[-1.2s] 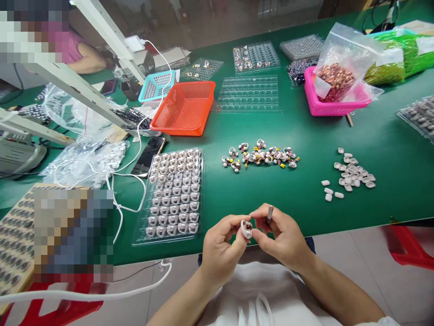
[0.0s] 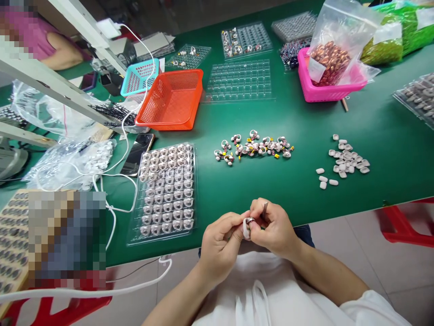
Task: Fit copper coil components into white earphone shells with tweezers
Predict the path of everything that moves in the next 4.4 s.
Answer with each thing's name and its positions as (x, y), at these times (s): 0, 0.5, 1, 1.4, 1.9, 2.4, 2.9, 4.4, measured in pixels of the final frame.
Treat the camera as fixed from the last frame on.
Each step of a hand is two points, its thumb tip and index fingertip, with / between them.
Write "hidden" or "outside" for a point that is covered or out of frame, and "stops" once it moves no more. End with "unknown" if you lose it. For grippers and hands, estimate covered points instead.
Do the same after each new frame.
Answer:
metal tweezers: (264, 211) (258, 211) (263, 209) (264, 206) (263, 207) (259, 212) (262, 209) (287, 221)
white earphone shell: (247, 228) (244, 227) (243, 222) (243, 218) (245, 221) (243, 225) (247, 223) (239, 222)
left hand: (247, 225)/(255, 227) (245, 225)/(251, 220) (244, 219)/(248, 216) (244, 215)/(245, 210) (245, 219)/(241, 213) (245, 223)/(247, 219) (243, 224)/(248, 216) (241, 219)/(241, 213)
right hand: (249, 225)/(259, 225) (245, 225)/(258, 223) (250, 223)/(255, 225) (250, 217)/(253, 222) (248, 217)/(250, 221) (248, 222)/(250, 220) (248, 217)/(250, 220) (278, 224)/(270, 220)

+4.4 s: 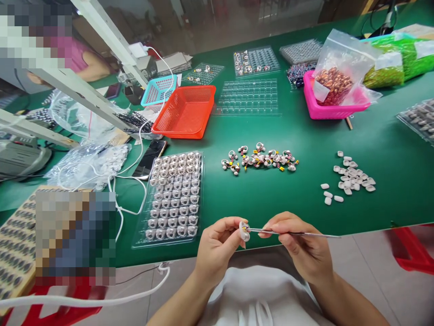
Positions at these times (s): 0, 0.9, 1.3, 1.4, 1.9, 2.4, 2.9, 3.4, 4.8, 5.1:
metal tweezers: (292, 234) (347, 242) (363, 183) (373, 181) (347, 158) (329, 177) (337, 174) (316, 183) (267, 224) (268, 224)
white earphone shell: (244, 232) (264, 225) (268, 222) (265, 222) (262, 221) (265, 219) (262, 219) (251, 218) (243, 227) (245, 230)
pile of white caps: (351, 177) (351, 177) (351, 177) (351, 177) (344, 182) (321, 188) (319, 190) (312, 188) (320, 191) (320, 191)
left hand: (246, 229)/(247, 224) (263, 222)/(263, 225) (268, 219)/(269, 225) (266, 219)/(267, 223) (263, 218)/(264, 221) (266, 218)/(266, 221) (262, 217)/(264, 220) (251, 216)/(253, 218) (244, 225)/(244, 223) (246, 227)/(247, 224)
right hand: (283, 236)/(276, 231) (334, 243)/(314, 237) (358, 187)/(349, 185) (367, 179)/(357, 175) (340, 157)/(336, 156) (324, 173)/(315, 171) (338, 179)/(334, 179) (311, 178)/(308, 179) (257, 230)/(252, 229) (255, 230)/(251, 228)

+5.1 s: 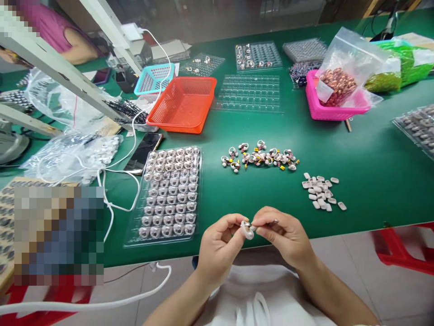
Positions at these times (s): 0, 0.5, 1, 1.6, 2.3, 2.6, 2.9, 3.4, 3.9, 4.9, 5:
metal tweezers: (271, 224) (271, 227) (278, 228) (273, 219) (272, 217) (270, 218) (267, 224) (263, 228) (276, 235) (278, 221) (271, 226)
white earphone shell: (247, 230) (250, 235) (250, 236) (250, 232) (253, 228) (254, 228) (254, 232) (250, 236) (263, 238) (262, 231) (257, 232)
left hand: (249, 227)/(249, 224) (247, 232)/(251, 224) (246, 234)/(252, 225) (246, 231)/(254, 221) (246, 230)/(259, 219) (247, 230)/(256, 217) (247, 233)/(256, 223) (247, 235)/(255, 229) (262, 238)/(249, 223) (269, 249)/(260, 211) (270, 255)/(261, 215)
right hand: (258, 229)/(254, 228) (256, 233)/(254, 228) (255, 232)/(253, 227) (254, 228)/(252, 226) (256, 224)/(253, 224) (256, 224)/(251, 223) (255, 227)/(247, 224) (253, 234)/(251, 233) (259, 240)/(250, 237) (256, 231)/(256, 240) (252, 231)/(252, 238)

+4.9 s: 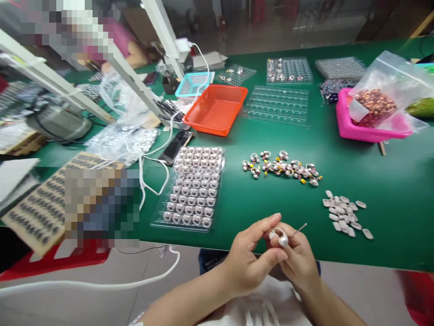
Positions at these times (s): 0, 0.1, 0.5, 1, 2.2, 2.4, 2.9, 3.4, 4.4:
metal tweezers: (297, 232) (288, 236) (261, 224) (283, 229) (282, 195) (290, 210) (286, 218) (285, 220) (293, 229)
white earphone shell: (279, 237) (275, 238) (246, 216) (194, 170) hidden hidden hidden hidden hidden
white earphone shell with yellow battery: hidden hidden hidden hidden (271, 206) (269, 213) (265, 219) (265, 219) (270, 225)
left hand: (286, 256)/(280, 218) (287, 262)/(281, 221) (241, 220)/(249, 216) (190, 171)/(197, 171) (259, 221)/(261, 202) (265, 228)/(268, 211) (264, 227)/(266, 218) (271, 231)/(269, 225) (261, 233)/(259, 220)
right hand: (274, 237)/(272, 246) (269, 236)/(267, 243) (256, 226)/(248, 212) (271, 226)/(264, 221) (272, 205)/(270, 203) (273, 212)/(272, 208) (271, 216)/(271, 215) (273, 216)/(273, 215) (275, 226)/(271, 227)

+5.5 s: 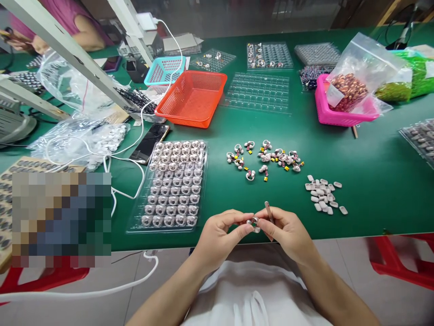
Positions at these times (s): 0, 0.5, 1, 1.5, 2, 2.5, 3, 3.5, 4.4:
metal tweezers: (270, 216) (274, 229) (275, 234) (273, 235) (273, 235) (272, 240) (275, 242) (278, 225) (283, 231)
white earphone shell with yellow battery: (254, 223) (252, 222) (253, 225) (252, 225) (250, 226) (249, 234) (253, 243) (256, 225) (259, 232)
left hand: (253, 226)/(257, 220) (253, 227)/(259, 221) (255, 230)/(255, 226) (253, 230)/(252, 229) (252, 231)/(254, 230) (254, 241)/(249, 234) (263, 255)/(249, 241) (258, 234)/(255, 224) (255, 236)/(255, 223)
right hand: (257, 220)/(253, 223) (260, 227)/(251, 225) (256, 229)/(251, 224) (255, 230)/(251, 224) (256, 230)/(250, 228) (257, 237)/(248, 234) (256, 244)/(249, 245) (262, 226)/(253, 224) (266, 228)/(255, 228)

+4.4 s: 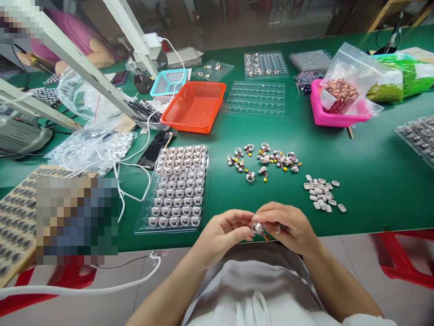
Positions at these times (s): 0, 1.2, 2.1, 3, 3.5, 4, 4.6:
metal tweezers: (281, 225) (279, 231) (273, 220) (270, 228) (266, 226) (265, 225) (265, 208)
white earphone shell with yellow battery: (258, 227) (251, 225) (248, 221) (248, 223) (249, 230) (251, 230) (254, 215)
left hand: (254, 231)/(255, 221) (257, 222)/(255, 218) (253, 218)/(254, 213) (256, 220)/(254, 219) (258, 231)/(253, 228) (259, 230)/(254, 228) (250, 220)/(252, 218)
right hand: (265, 224)/(255, 223) (262, 231)/(262, 223) (257, 222)/(255, 223) (259, 227)/(250, 225) (259, 233)/(253, 235) (261, 233)/(256, 235) (254, 218)/(259, 222)

